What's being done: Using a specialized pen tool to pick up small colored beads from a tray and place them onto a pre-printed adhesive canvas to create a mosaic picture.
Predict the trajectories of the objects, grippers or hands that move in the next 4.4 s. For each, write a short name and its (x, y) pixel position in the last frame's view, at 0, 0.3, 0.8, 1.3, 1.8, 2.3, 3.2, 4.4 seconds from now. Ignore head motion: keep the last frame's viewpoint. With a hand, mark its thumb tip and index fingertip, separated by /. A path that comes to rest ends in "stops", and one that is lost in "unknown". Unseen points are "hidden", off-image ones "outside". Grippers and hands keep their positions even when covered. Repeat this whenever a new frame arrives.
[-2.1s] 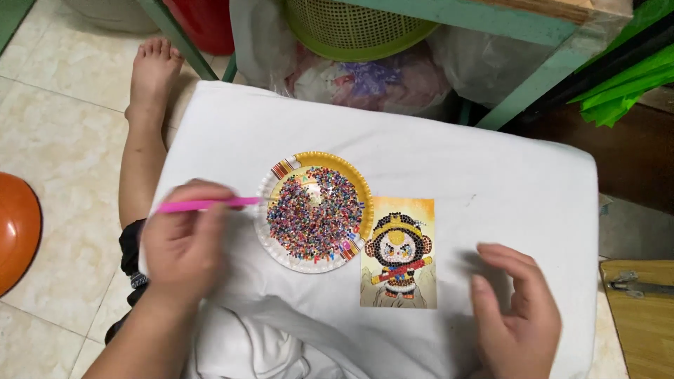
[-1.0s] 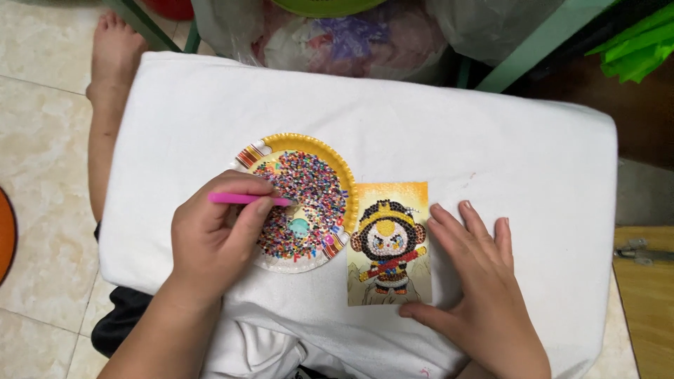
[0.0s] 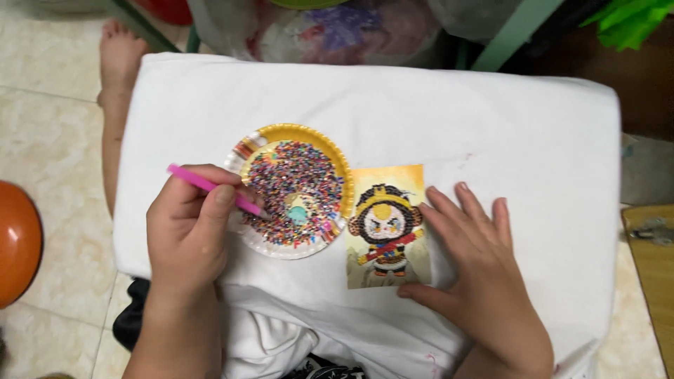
pink applicator pen: (219, 193) (250, 228) (209, 191) (227, 201) (233, 200) (308, 273) (355, 267) (218, 207)
left hand: (225, 186)/(234, 180) (259, 222)/(266, 226) (216, 183)/(220, 177) (238, 195)/(240, 193) (245, 193)/(248, 197) (323, 272)/(330, 263) (371, 270)/(371, 255) (227, 200)/(227, 198)

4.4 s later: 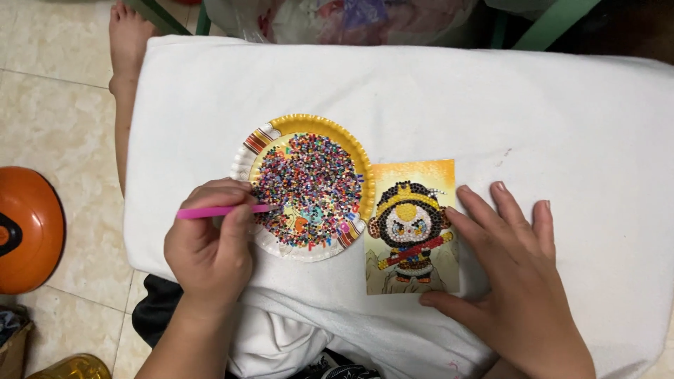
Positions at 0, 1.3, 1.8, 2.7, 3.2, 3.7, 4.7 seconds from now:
pink applicator pen: (229, 211) (379, 287) (377, 285) (221, 220) (225, 221) (231, 222) (378, 283)
left hand: (238, 202)/(238, 200) (399, 291)/(397, 275) (394, 286)/(395, 273) (234, 211)/(232, 207) (239, 211)/(237, 209) (245, 213)/(243, 211) (396, 285)/(398, 270)

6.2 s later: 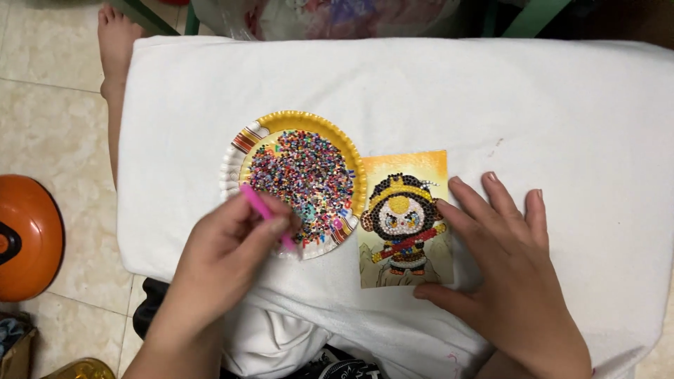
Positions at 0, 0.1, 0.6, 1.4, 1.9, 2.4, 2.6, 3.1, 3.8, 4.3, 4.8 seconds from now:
pink applicator pen: (271, 219) (245, 197) (220, 228) (224, 226) (216, 234) (363, 287) (372, 283) (374, 281) (268, 245) (242, 239) (245, 235)
left hand: (275, 214)/(284, 212) (255, 194)/(261, 189) (232, 218)/(232, 216) (239, 213)/(238, 219) (237, 224)/(232, 223) (381, 288)/(379, 275) (391, 282)/(388, 270) (395, 282)/(392, 268) (288, 239)/(281, 233) (263, 232)/(257, 227) (259, 225)/(256, 228)

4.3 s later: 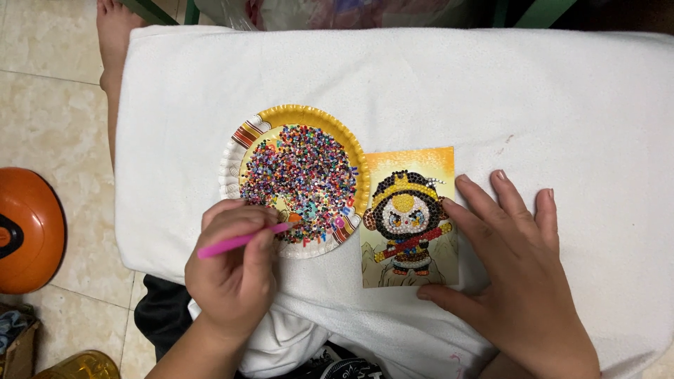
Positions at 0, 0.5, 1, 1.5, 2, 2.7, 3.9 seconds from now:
pink applicator pen: (245, 239) (248, 235) (252, 234) (267, 268) (389, 281) (377, 284) (264, 219)
left hand: (266, 232)/(261, 226) (263, 224)/(260, 227) (268, 223)/(266, 227) (294, 262)/(295, 256) (410, 281)/(409, 268) (396, 284)/(396, 269) (281, 211)/(277, 212)

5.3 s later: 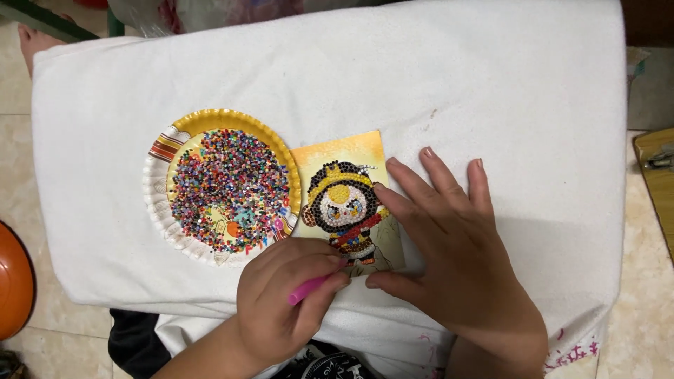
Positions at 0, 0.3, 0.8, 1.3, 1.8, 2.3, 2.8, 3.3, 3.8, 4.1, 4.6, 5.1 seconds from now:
pink applicator pen: (319, 281) (318, 281) (311, 284) (158, 244) (176, 236) (169, 237) (309, 278) (318, 273) (145, 251) (165, 236) (179, 229) (182, 232)
left hand: (341, 277)/(336, 264) (341, 277)/(334, 265) (331, 280)/(327, 268) (177, 231)/(172, 228) (194, 221)/(191, 225) (189, 225)/(180, 227) (331, 274)/(327, 257) (341, 269)/(334, 254) (167, 240)/(156, 236) (185, 224)/(178, 222) (200, 218)/(192, 221) (203, 222)/(196, 225)

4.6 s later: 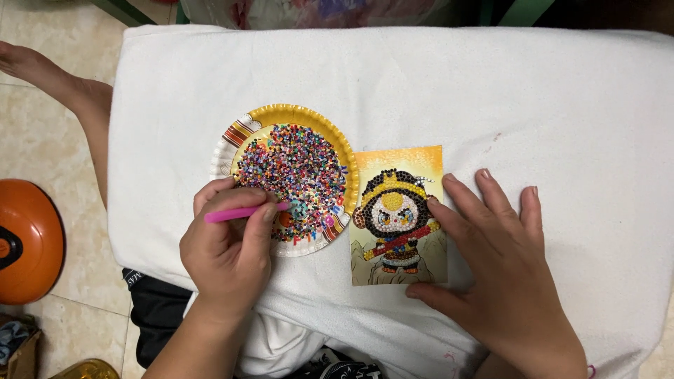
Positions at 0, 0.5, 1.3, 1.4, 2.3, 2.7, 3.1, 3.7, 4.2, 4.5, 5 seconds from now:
pink applicator pen: (247, 212) (250, 215) (252, 216) (252, 217) (269, 249) (368, 279) (374, 278) (252, 255) (218, 204) (234, 232) (233, 229)
left hand: (267, 205)/(260, 206) (269, 208)/(263, 211) (270, 209)/(264, 213) (271, 210)/(265, 213) (291, 243)/(286, 241) (391, 281)/(385, 265) (399, 278)/(391, 263) (277, 247)/(276, 241) (232, 197)/(232, 191) (249, 224)/(246, 220) (248, 217)/(243, 220)

